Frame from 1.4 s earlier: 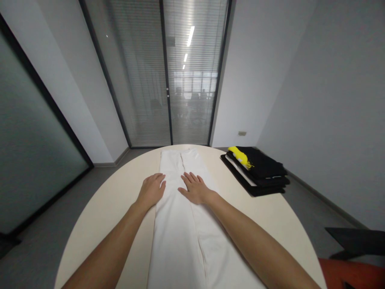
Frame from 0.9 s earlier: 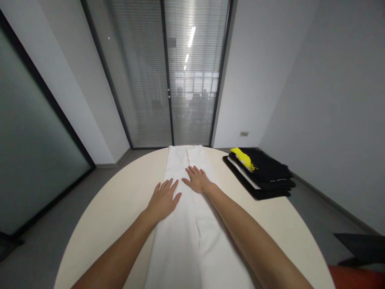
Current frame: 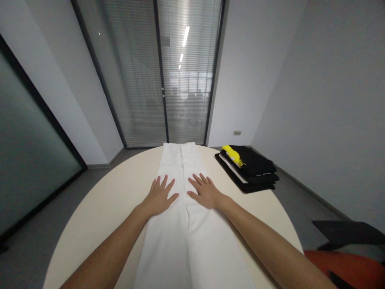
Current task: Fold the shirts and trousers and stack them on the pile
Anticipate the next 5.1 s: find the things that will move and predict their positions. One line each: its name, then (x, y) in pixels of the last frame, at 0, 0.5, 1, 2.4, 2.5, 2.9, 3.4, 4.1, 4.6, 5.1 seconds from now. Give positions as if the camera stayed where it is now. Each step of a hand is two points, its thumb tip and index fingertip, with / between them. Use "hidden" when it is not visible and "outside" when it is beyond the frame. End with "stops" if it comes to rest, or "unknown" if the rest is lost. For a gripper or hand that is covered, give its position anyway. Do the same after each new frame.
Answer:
white trousers: (183, 210) (183, 210) (181, 210) (185, 204) (185, 204) (185, 200) (185, 196) (186, 195) (184, 194) (183, 197)
left hand: (177, 194)/(173, 180) (167, 206)/(163, 193) (156, 205)/(158, 201) (176, 226)/(181, 213) (179, 225)/(182, 213) (179, 204)/(179, 204) (176, 196)/(177, 190) (179, 194)/(181, 193) (167, 195)/(167, 190) (158, 201)/(153, 196)
right hand: (188, 192)/(189, 179) (189, 210)/(185, 192) (191, 211)/(185, 196) (190, 221)/(192, 222) (188, 218)/(190, 220) (208, 186)/(192, 197) (207, 198)/(198, 191) (200, 199)/(195, 190) (199, 198)/(196, 193) (202, 201)/(201, 193)

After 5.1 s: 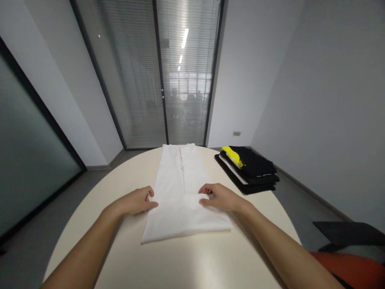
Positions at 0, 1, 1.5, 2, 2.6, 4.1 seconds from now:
white trousers: (183, 199) (186, 216) (185, 197) (188, 225) stops
left hand: (157, 204)/(153, 198) (153, 220)/(153, 211) (162, 184)/(160, 177) (152, 211)/(156, 207) (162, 179)/(159, 181) (160, 182)/(156, 184)
right hand: (202, 203)/(201, 195) (221, 219)/(222, 210) (207, 182)/(206, 178) (217, 209)/(213, 204) (212, 183)/(213, 184) (210, 178)/(208, 172)

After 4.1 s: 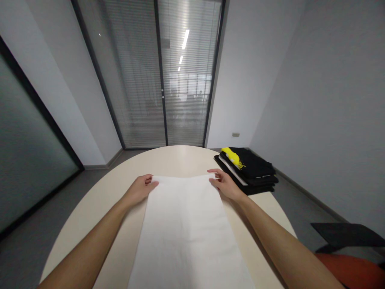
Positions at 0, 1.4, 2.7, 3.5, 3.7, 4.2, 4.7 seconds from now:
white trousers: (185, 226) (186, 225) (185, 230) (184, 189) (183, 193) stops
left hand: (160, 182)/(157, 185) (160, 182)/(158, 181) (140, 231)/(150, 225) (160, 193)/(161, 190) (158, 202)/(158, 198) (155, 212)/(158, 207) (174, 190)/(171, 178)
right hand: (210, 179)/(208, 173) (208, 180)/(211, 183) (230, 231)/(222, 219) (209, 188)/(205, 184) (212, 192)/(210, 187) (215, 200)/(213, 195) (198, 193)/(193, 179)

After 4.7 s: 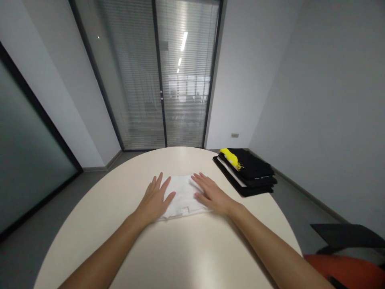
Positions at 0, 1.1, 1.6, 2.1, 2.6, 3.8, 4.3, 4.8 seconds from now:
white trousers: (182, 195) (178, 199) (181, 201) (191, 202) (200, 198) (256, 149) (245, 162) (244, 163)
left hand: (173, 192)/(169, 179) (166, 189)/(163, 181) (163, 197)/(155, 205) (174, 200)/(171, 201) (178, 200)/(178, 201) (177, 201)/(178, 194) stops
right hand: (197, 195)/(192, 181) (184, 228)/(175, 207) (205, 183)/(204, 185) (202, 186)/(206, 191) (206, 176)/(207, 176) (253, 127)/(253, 129) (248, 148)/(251, 152) (251, 148)/(254, 150)

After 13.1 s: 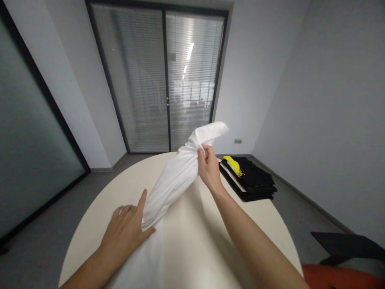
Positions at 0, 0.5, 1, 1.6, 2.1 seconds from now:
white trousers: (168, 189) (167, 178) (136, 193) (133, 217) (133, 217)
black shirt with yellow print: (247, 171) (247, 171) (247, 171) (233, 174) (185, 234)
left hand: (150, 226)/(147, 193) (138, 266)/(168, 229) (129, 205)/(127, 189) (160, 232)/(159, 205) (163, 235)/(164, 209)

